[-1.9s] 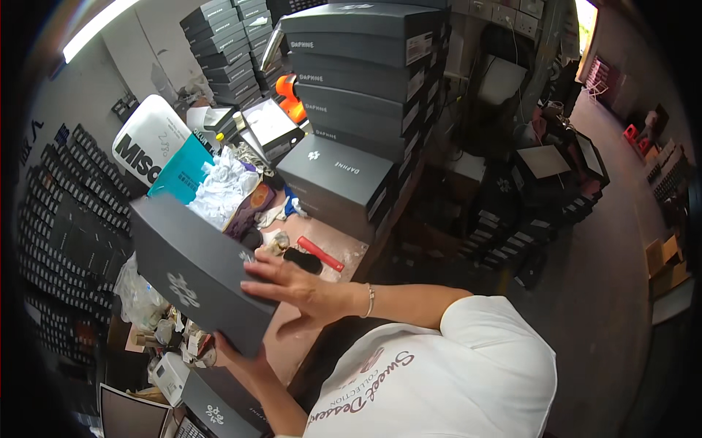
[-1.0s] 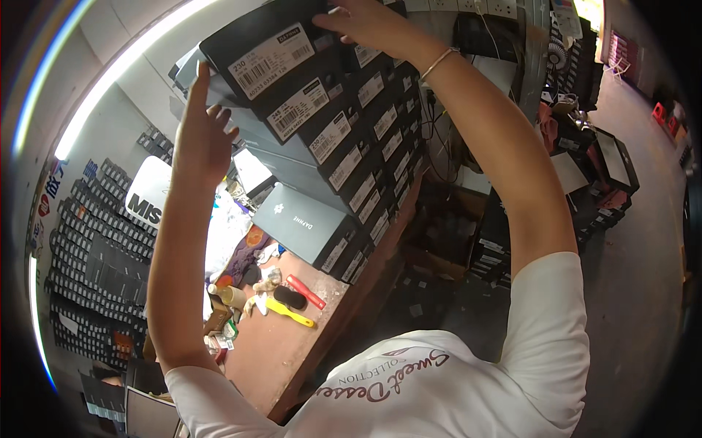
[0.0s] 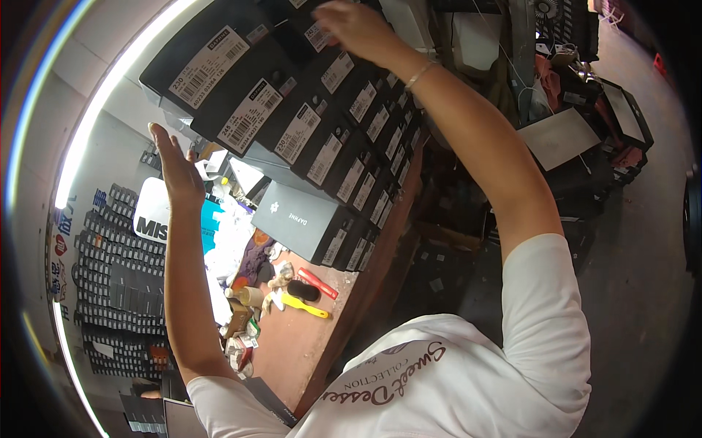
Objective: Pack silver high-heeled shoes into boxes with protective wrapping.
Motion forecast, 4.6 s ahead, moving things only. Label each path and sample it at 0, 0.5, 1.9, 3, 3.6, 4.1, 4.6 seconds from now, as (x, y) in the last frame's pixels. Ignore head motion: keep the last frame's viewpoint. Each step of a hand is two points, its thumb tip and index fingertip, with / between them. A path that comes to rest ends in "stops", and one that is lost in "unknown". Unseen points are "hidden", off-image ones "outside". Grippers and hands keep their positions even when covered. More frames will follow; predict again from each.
shoebox base with white interior: hidden hidden (261, 401) (262, 356) stops
gray shoebox lid with white interior: hidden hidden (267, 393) (281, 341) (275, 384) stops
silver high-heeled shoe: hidden hidden hidden hidden (294, 347) (268, 355) (284, 319)
translucent white shoe bag: hidden hidden hidden hidden (276, 356) (240, 362) (233, 384)
left hand: (153, 129)/(156, 127) (191, 90)/(186, 99) (269, 416)/(276, 412) (271, 372)/(279, 368) (307, 366)/(304, 360) (269, 357)/(261, 352) (257, 376)/(243, 374)
right hand: (313, 17)/(316, 12) (372, 94)/(366, 99) (269, 386)/(277, 383) (271, 338)/(278, 342) (286, 333)/(277, 329) (267, 343)/(259, 334) (288, 307)/(283, 298)

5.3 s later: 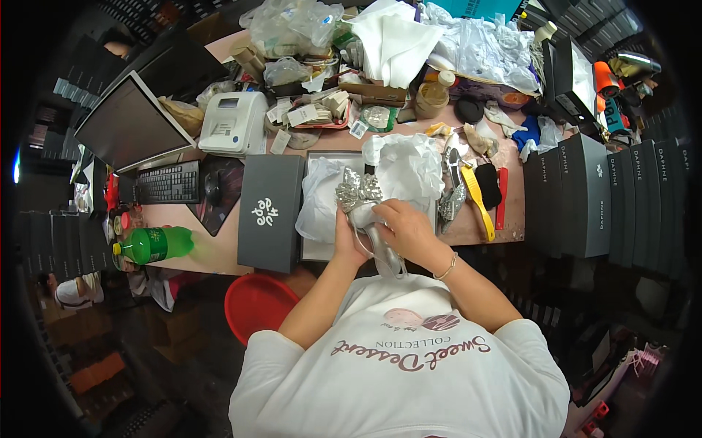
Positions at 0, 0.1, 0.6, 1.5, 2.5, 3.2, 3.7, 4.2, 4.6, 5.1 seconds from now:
silver high-heeled shoe: (365, 217) (373, 222) (347, 214) (339, 168) stops
white foam wrapping sheet: (401, 186) (401, 186) (401, 186) (375, 205) (369, 206) (354, 210) (359, 208) (407, 180) (399, 208) (422, 201)
small white paper stuffing wad: (363, 215) (367, 214) (447, 84) hidden hidden hidden hidden hidden hidden hidden
crumpled white tissue paper: (422, 164) (422, 164) (422, 164) (422, 164) (428, 151) (500, 154) stops
crumpled white tissue paper: (386, 150) (386, 150) (386, 150) (386, 150) (386, 150) (429, 140) (530, 126) stops
left hand: (341, 201)/(370, 194) (346, 207)/(374, 202) (316, 201)/(352, 200) (327, 211)/(328, 201) (324, 227)/(317, 220) (316, 224)/(315, 222) (298, 215)/(298, 210) (302, 183)/(299, 182) (368, 217)/(369, 204) (412, 236)/(399, 214)
right hand: (376, 231)/(375, 217) (373, 228)/(374, 212) (458, 118)/(455, 110) (405, 207)/(402, 176) (433, 161)/(437, 143) (463, 130)/(462, 119) (407, 191)/(404, 186) (494, 224)/(493, 222) (390, 200)/(389, 188) (402, 183)/(409, 160)

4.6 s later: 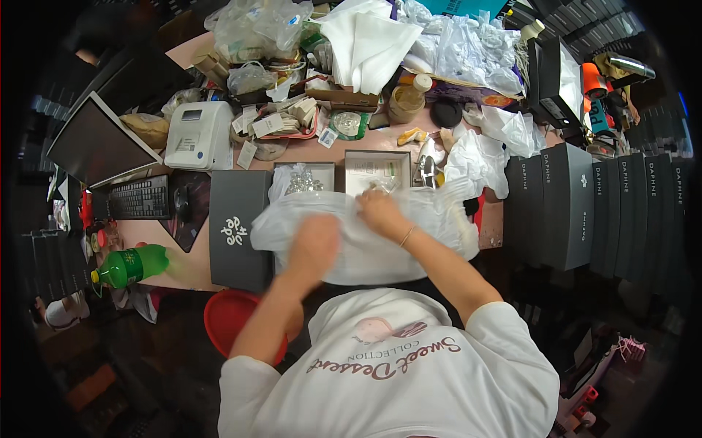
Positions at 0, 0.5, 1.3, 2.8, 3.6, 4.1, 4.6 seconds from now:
shoebox base with white interior: (377, 203) (377, 203) (377, 203) (377, 203) (377, 203) (368, 216) (369, 219)
white foam wrapping sheet: (367, 232) (396, 217) (384, 222) (389, 217) (384, 198) (368, 210) (371, 206)
small clear plastic packet: (381, 175) (374, 179) (367, 185) (366, 162) (375, 198) (382, 228) (382, 228)
left hand: (337, 238)/(338, 224) (386, 246)/(372, 224) (358, 252)/(352, 232) (361, 256)/(355, 229) (360, 208)/(341, 187) (330, 193)/(319, 189) (344, 203)/(326, 189)
right hand: (362, 212)/(360, 200) (374, 190)/(381, 166) (371, 198)/(378, 185) (364, 171)/(368, 166) (363, 226)/(374, 191) (394, 220)/(421, 180) (389, 200)/(404, 193)

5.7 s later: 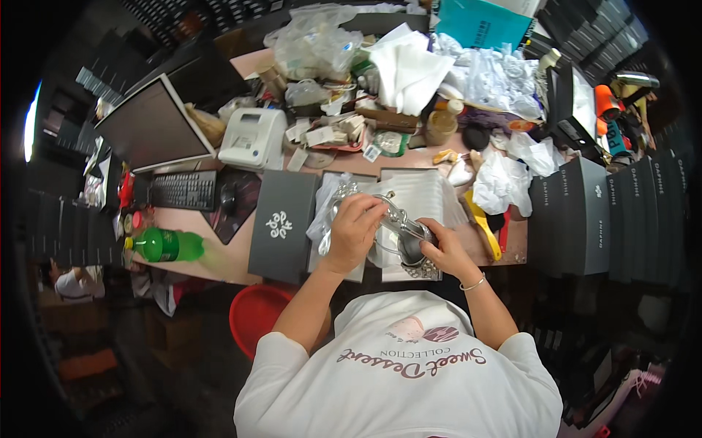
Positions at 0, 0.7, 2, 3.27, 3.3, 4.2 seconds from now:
silver high-heeled shoe: (400, 230) (376, 236) (382, 234) (388, 237) stops
left hand: (381, 219)/(385, 205) (366, 253)/(371, 249) (392, 248)/(400, 251) (396, 249)/(396, 244) (396, 250)/(395, 244) (388, 248)/(393, 241)
right hand: (422, 245)/(417, 224) (377, 254)/(376, 244) (398, 254)/(395, 247) (402, 240)/(401, 239) stops

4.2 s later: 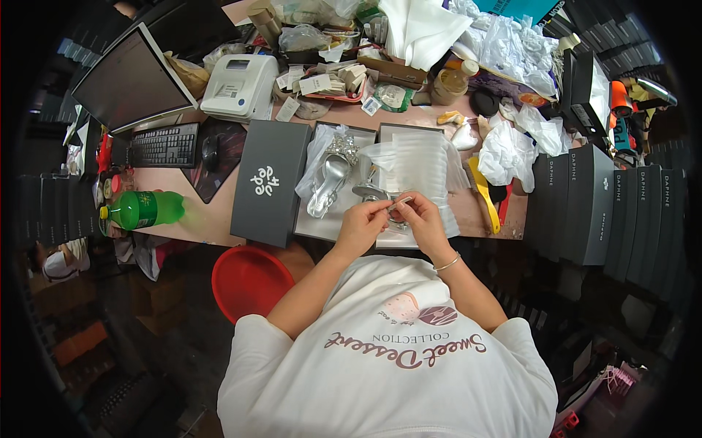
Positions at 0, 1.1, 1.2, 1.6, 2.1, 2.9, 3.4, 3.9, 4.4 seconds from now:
left hand: (384, 211)/(390, 204) (381, 216)/(388, 192) (375, 219)/(381, 192) (371, 211)/(379, 189) (392, 203)/(389, 197) (398, 203)/(399, 193) stops
right hand: (398, 204)/(396, 202) (394, 218)/(390, 208) (399, 211)/(394, 200) (387, 210)/(385, 203) (395, 202)/(394, 197) (409, 190)/(403, 188) (406, 198)/(406, 202) (403, 195)/(403, 201) (400, 187)/(395, 188)

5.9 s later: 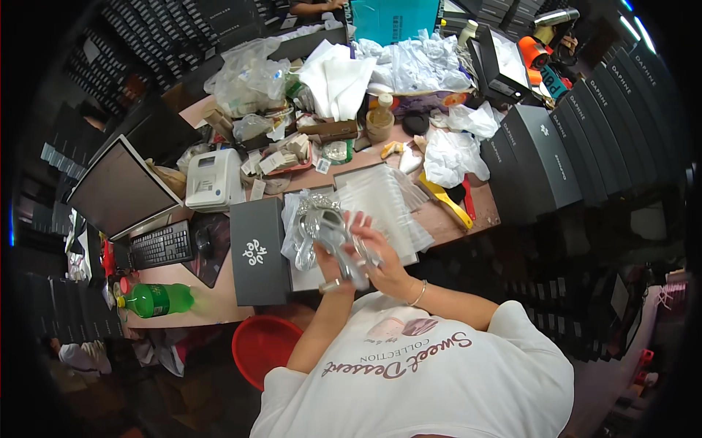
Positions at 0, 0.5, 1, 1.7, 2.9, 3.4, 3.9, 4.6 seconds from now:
silver high-heeled shoe: (336, 241) (372, 224) (396, 230) (407, 243) (392, 253) (420, 252) (417, 259) (407, 261)
yellow-stained cleaning rag: (392, 149) (392, 149) (392, 149) (384, 149) (413, 187) (422, 208) (414, 211) (403, 219)
left hand: (313, 239)/(350, 215) (351, 210)/(350, 202) (361, 203)/(370, 187) (386, 214)/(389, 209) (369, 226)/(382, 213) (401, 223)/(409, 210) (398, 232)/(409, 219) (381, 241)/(389, 224)
right hand: (361, 260)/(348, 244) (397, 240)/(379, 232) (421, 246)/(404, 251) (388, 153)/(385, 148) (420, 178)/(413, 171) (429, 213)/(419, 206) (415, 206)/(407, 206) (402, 216)/(406, 228)

